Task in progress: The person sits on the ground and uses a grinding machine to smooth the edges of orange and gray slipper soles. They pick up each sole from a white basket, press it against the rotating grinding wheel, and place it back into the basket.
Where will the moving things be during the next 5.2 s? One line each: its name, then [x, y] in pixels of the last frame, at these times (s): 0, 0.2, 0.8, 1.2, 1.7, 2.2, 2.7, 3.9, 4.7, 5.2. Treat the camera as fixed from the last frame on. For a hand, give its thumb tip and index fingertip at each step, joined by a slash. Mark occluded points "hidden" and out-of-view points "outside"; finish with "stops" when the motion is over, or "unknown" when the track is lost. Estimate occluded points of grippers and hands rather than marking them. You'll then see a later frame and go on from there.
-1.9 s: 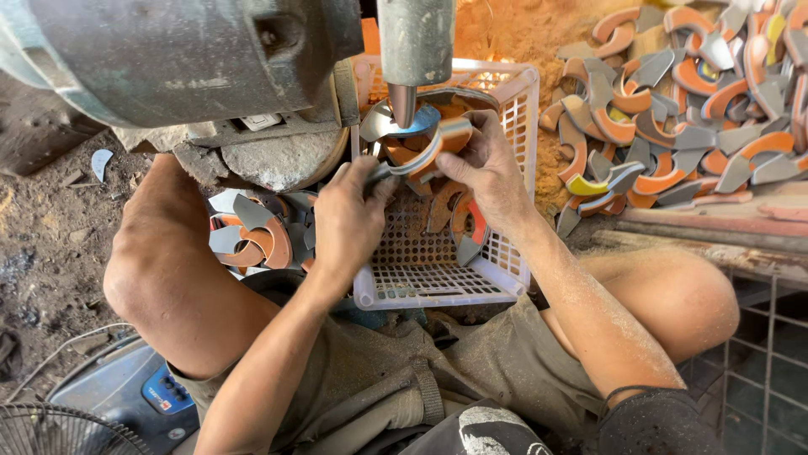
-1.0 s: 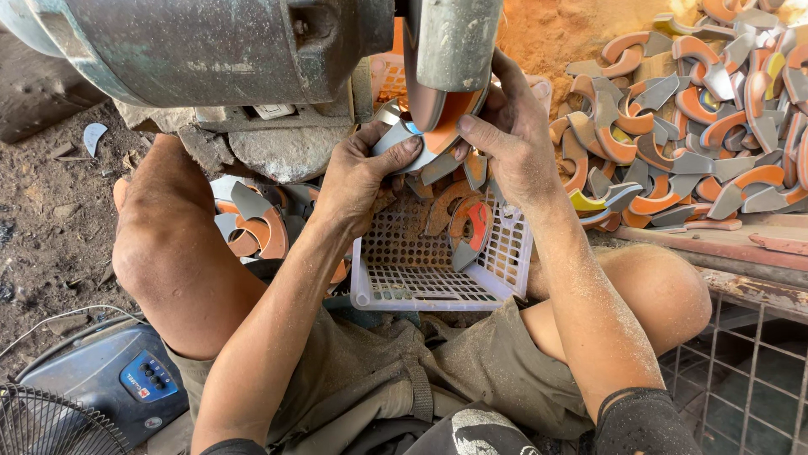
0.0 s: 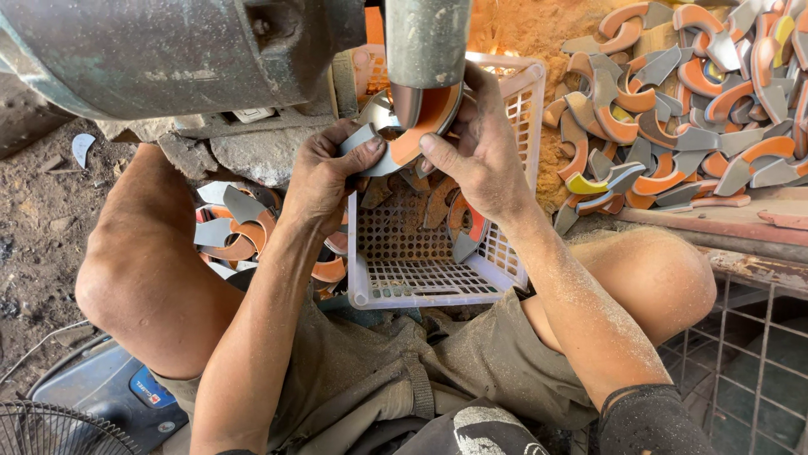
stack of curved orange and gray sole pieces: [407, 145] [401, 148] [391, 160] [387, 170] [408, 172] [412, 143] [393, 158] [302, 189] [311, 195] [319, 195]
left hand: [381, 141]/[376, 145] [376, 142]/[371, 145] [369, 146]/[360, 152] [364, 155]/[359, 154] [377, 172]/[364, 156] [373, 126]/[375, 132] [360, 133]/[361, 148] [272, 196]/[254, 184] [289, 186]/[271, 178] [405, 182]/[382, 174]
right hand: [428, 139]/[452, 62] [425, 144]/[452, 72] [413, 164]/[444, 96] [407, 177]/[440, 111] [429, 180]/[455, 116] [432, 135]/[449, 67] [415, 157]/[437, 100] [358, 155]/[370, 156] [369, 110]/[370, 89] [427, 155]/[425, 137]

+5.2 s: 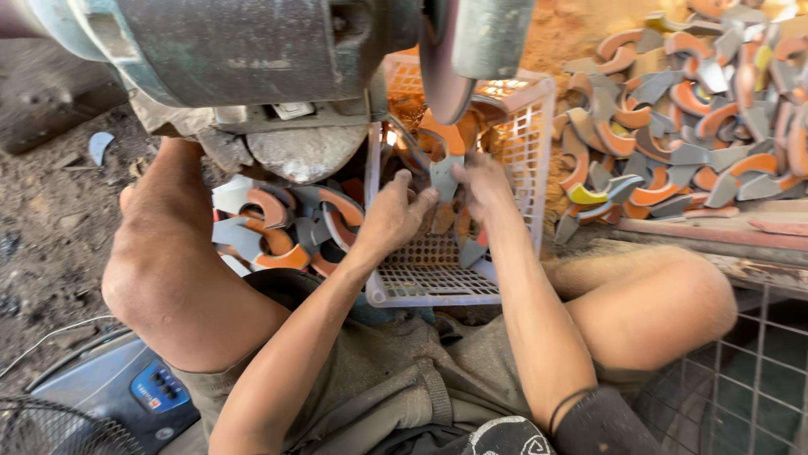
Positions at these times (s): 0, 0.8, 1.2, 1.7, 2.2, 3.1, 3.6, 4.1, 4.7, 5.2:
stack of curved orange and gray sole pieces: [447, 154] [523, 145] [521, 146] [524, 142] [514, 153] [491, 143] [490, 141] [494, 151] [491, 152] [485, 153]
left hand: [440, 188]/[416, 180] [531, 190]/[539, 194] [529, 178]/[540, 183] [532, 167]/[540, 174] [523, 191]/[520, 188] [521, 162]/[499, 146] [533, 170]/[521, 153] [536, 183]/[519, 191] [521, 194]/[516, 212] [510, 194]/[505, 213]
right hand: [454, 165]/[452, 150] [518, 115]/[496, 105] [503, 103]/[482, 96] [498, 93]/[484, 87] [512, 112]/[484, 120] [505, 120]/[487, 105] [501, 118]/[487, 104] [497, 119]/[487, 109] [494, 117]/[486, 97] [495, 113]/[490, 90]

